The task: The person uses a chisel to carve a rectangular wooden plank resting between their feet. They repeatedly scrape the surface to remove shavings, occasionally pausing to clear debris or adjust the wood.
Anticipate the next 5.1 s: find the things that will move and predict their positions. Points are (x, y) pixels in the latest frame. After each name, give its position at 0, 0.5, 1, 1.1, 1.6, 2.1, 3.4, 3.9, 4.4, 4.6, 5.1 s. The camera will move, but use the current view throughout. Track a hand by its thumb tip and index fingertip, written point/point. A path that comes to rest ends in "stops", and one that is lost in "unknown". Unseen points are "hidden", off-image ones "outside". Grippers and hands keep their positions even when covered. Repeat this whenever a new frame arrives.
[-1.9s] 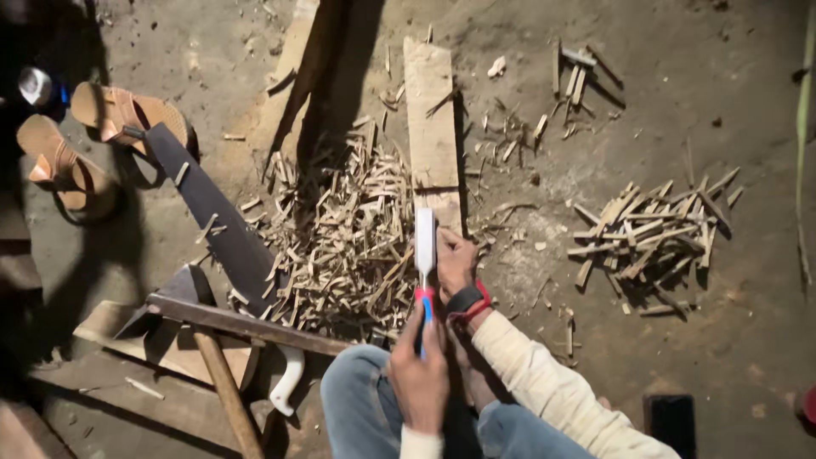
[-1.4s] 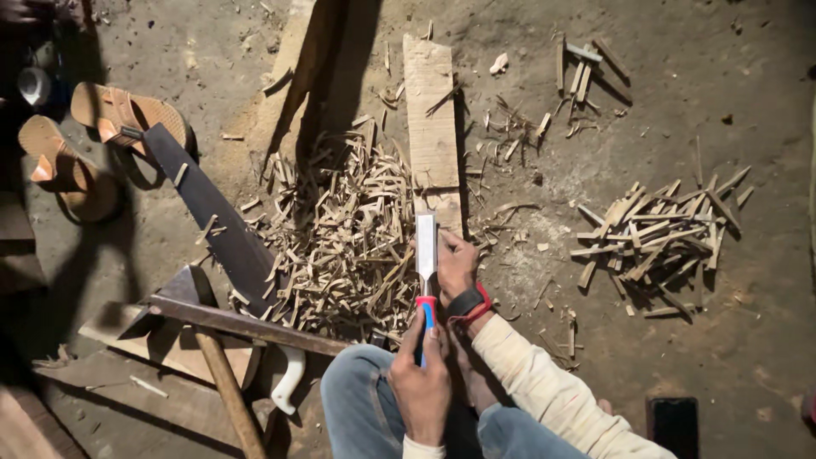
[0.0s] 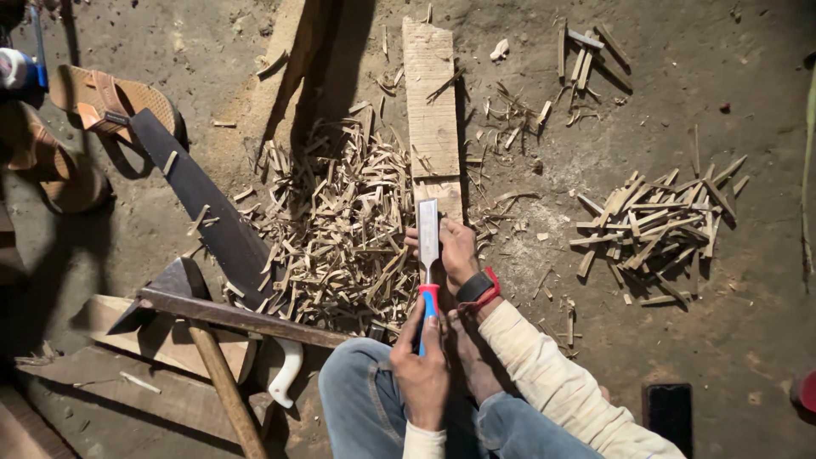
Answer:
chisel with blue and red handle: (428, 275) (384, 285) (387, 286) (386, 284) (388, 283) (427, 269) (425, 264) (426, 261) (432, 270) (430, 249) (415, 266)
thin wooden peg: (425, 198) (429, 207) (430, 178) (427, 179) (449, 198) (440, 210) (436, 210) (436, 210) (436, 198) stops
left hand: (429, 318)/(420, 295) (389, 329)/(379, 305) (396, 331)/(385, 309) (396, 330)/(385, 308) (400, 331)/(385, 308) (433, 316)/(421, 291) (427, 306)/(420, 284) (428, 300)/(422, 279) (437, 314)/(427, 290) (434, 291)/(427, 273) (421, 313)/(409, 288)
right hand: (438, 223)/(423, 220) (441, 226)/(428, 233) (427, 183)/(435, 176) (423, 184)/(431, 172) (469, 212)/(466, 205) (451, 222)/(447, 221) (443, 225)/(442, 216) (439, 233)/(435, 226) (444, 222)/(445, 213) (441, 221)/(442, 211) (449, 223)/(445, 216)

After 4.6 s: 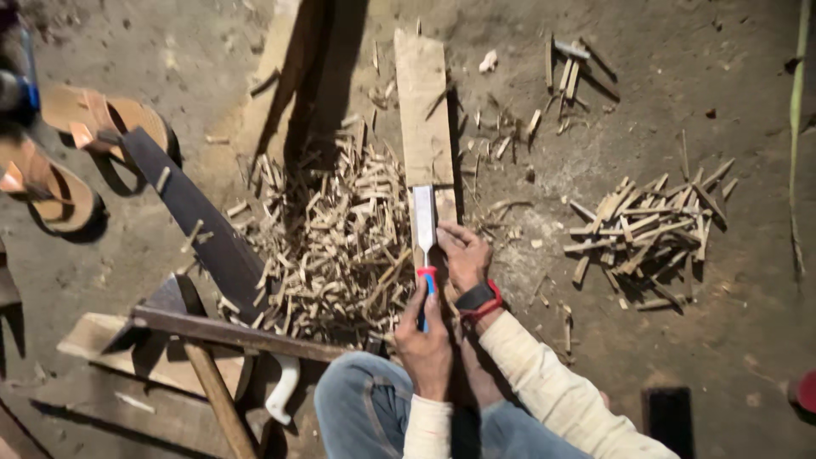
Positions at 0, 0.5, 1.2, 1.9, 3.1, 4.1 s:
chisel with blue and red handle: (426, 259) (412, 276) (430, 264) (420, 272) (430, 261) (425, 311)
thin wooden peg: (431, 208) (432, 211) (432, 212) (433, 214) (437, 214) (449, 222)
left hand: (431, 301)/(423, 283) (418, 323)/(406, 299) (434, 307)/(426, 286) (424, 317)/(416, 295) (434, 303)/(427, 283) (435, 356)/(422, 334)
right hand: (436, 230)/(437, 220) (444, 232)/(441, 224) (441, 231)/(440, 220) (441, 233)/(440, 223) (440, 232)/(442, 223) (458, 241)/(455, 234)

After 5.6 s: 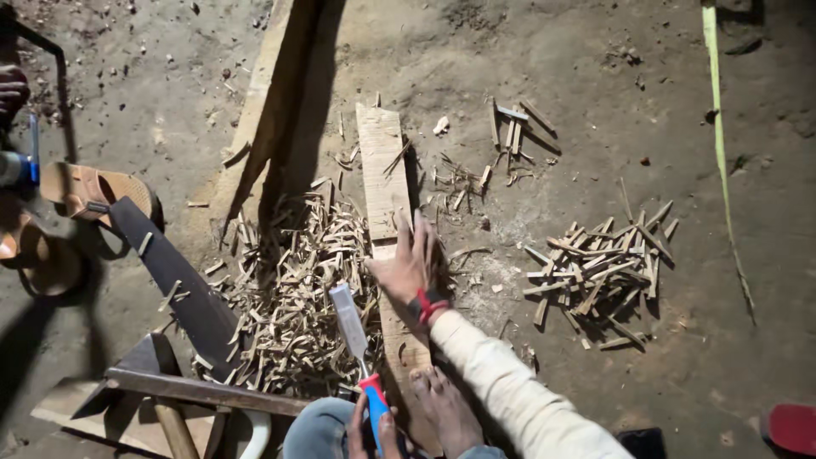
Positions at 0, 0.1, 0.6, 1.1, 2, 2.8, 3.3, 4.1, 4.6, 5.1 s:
chisel with blue and red handle: (365, 368) (364, 371) (364, 375) (382, 382) (377, 362) (420, 402) (418, 399) (412, 364) (409, 385) (358, 369)
thin wooden peg: (513, 113) (513, 113) (513, 113) (515, 120) (417, 285) stops
left hand: (383, 405)/(367, 377) (383, 405)/(369, 374) (380, 385)/(365, 365) (392, 395)/(376, 378) (400, 410)/(381, 389) outside/(413, 431) (425, 455)/(410, 427) (415, 414)/(405, 392) (413, 415)/(402, 393) (374, 417)/(358, 392)
right hand: (370, 253)/(399, 202) (366, 259)/(399, 208) (391, 265)/(424, 219) (494, 126)/(505, 113) (429, 308)/(432, 285) (422, 308)/(428, 288) (425, 311)/(432, 286) (421, 310)/(433, 278) (423, 314)/(435, 283) (421, 310)/(429, 284)

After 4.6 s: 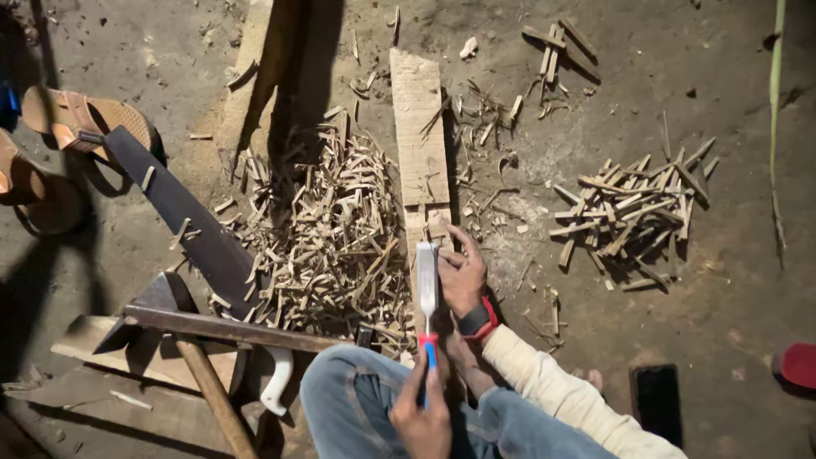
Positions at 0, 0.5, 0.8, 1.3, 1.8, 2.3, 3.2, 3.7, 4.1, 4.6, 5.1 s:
chisel with blue and red handle: (427, 325) (375, 310) (386, 305) (386, 306) (396, 306) (413, 303) (425, 332) (424, 323) (421, 313) (420, 299) (420, 313)
thin wooden peg: (427, 229) (428, 227) (425, 213) (430, 221) (431, 223) (425, 228) stops
left hand: (431, 353)/(420, 333) (393, 355)/(376, 331) (397, 348)/(381, 328) (399, 351)/(382, 331) (409, 351)/(394, 329) (417, 346)/(406, 323) (430, 380)/(416, 356) (430, 371)/(417, 348) (425, 363)/(414, 343) (427, 342)/(415, 321) (426, 359)/(412, 334)
right hand: (437, 258)/(450, 228) (437, 253)/(445, 228) (424, 216)/(436, 200) (449, 214)/(449, 200) (449, 241)/(449, 238) (435, 254)/(433, 244) (433, 258)/(428, 250) (431, 260)/(428, 251) (432, 259)/(431, 251) (429, 253)/(428, 244) (427, 255)/(425, 246)

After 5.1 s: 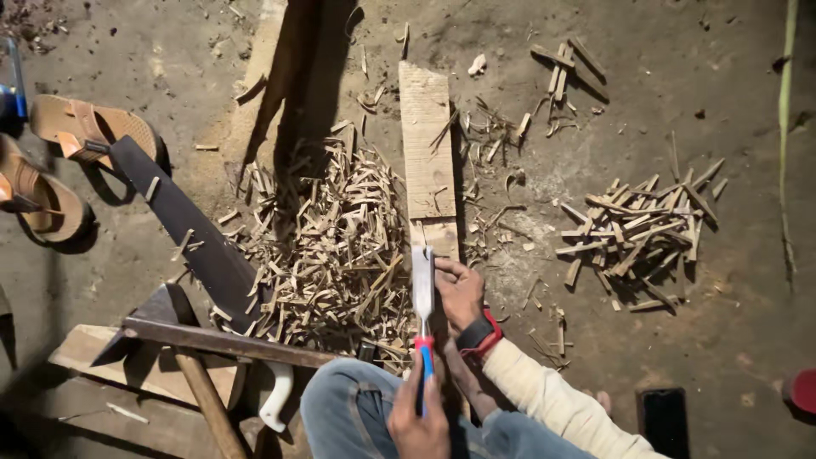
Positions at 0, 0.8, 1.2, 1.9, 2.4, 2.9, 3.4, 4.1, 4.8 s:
chisel with blue and red handle: (423, 329) (427, 334) (400, 298) (425, 338) (426, 330) (384, 315) (419, 318) (427, 331) (430, 327)
left hand: (429, 376)/(415, 350) (437, 364)/(421, 339) (412, 350)/(395, 323) (427, 385)/(414, 358) (429, 372)/(417, 347) (395, 365)/(380, 338) (424, 368)/(410, 341) (430, 384)/(417, 354) (433, 379)/(422, 354)

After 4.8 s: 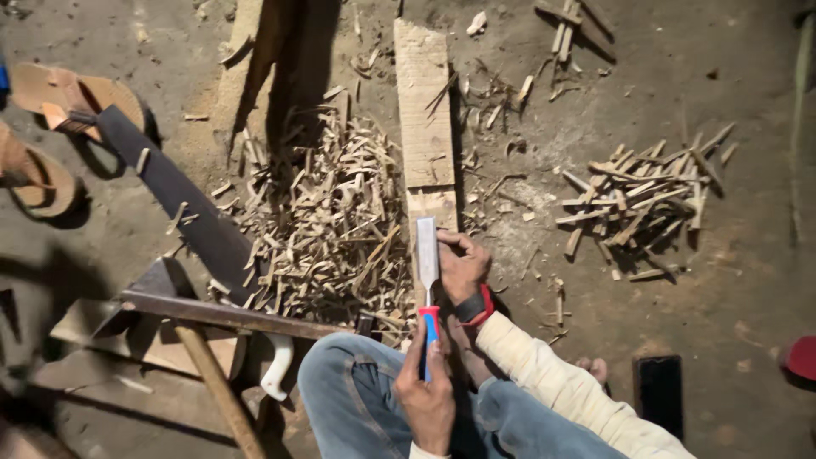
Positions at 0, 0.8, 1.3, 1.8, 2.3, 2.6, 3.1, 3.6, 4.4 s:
chisel with blue and red handle: (428, 298) (427, 296) (427, 285) (422, 260) (418, 296) (417, 299) (418, 306) (422, 305) (432, 297)
thin wooden peg: (425, 210) (422, 208) (421, 203) (421, 203) (434, 211) (566, 211) hidden hidden hidden
flat wooden stick: (558, 13) (558, 13) (558, 13) (558, 13) (558, 13) (558, 13) (552, 17) (509, 91) (452, 209)
left hand: (432, 349)/(421, 325) (430, 340)/(418, 318) (427, 326)/(415, 304) (421, 304)/(412, 283) (431, 346)/(406, 318) (432, 346)/(404, 314) (434, 343)/(401, 316) (439, 344)/(407, 317) (451, 342)/(419, 312)
right hand: (441, 240)/(441, 234) (437, 243)/(439, 238) (437, 234)/(439, 228) (438, 238)/(440, 232) (454, 230)/(451, 220) (578, 220)/(577, 210) (553, 36)/(548, 3) (526, 78)/(525, 58) (466, 221)/(472, 213)

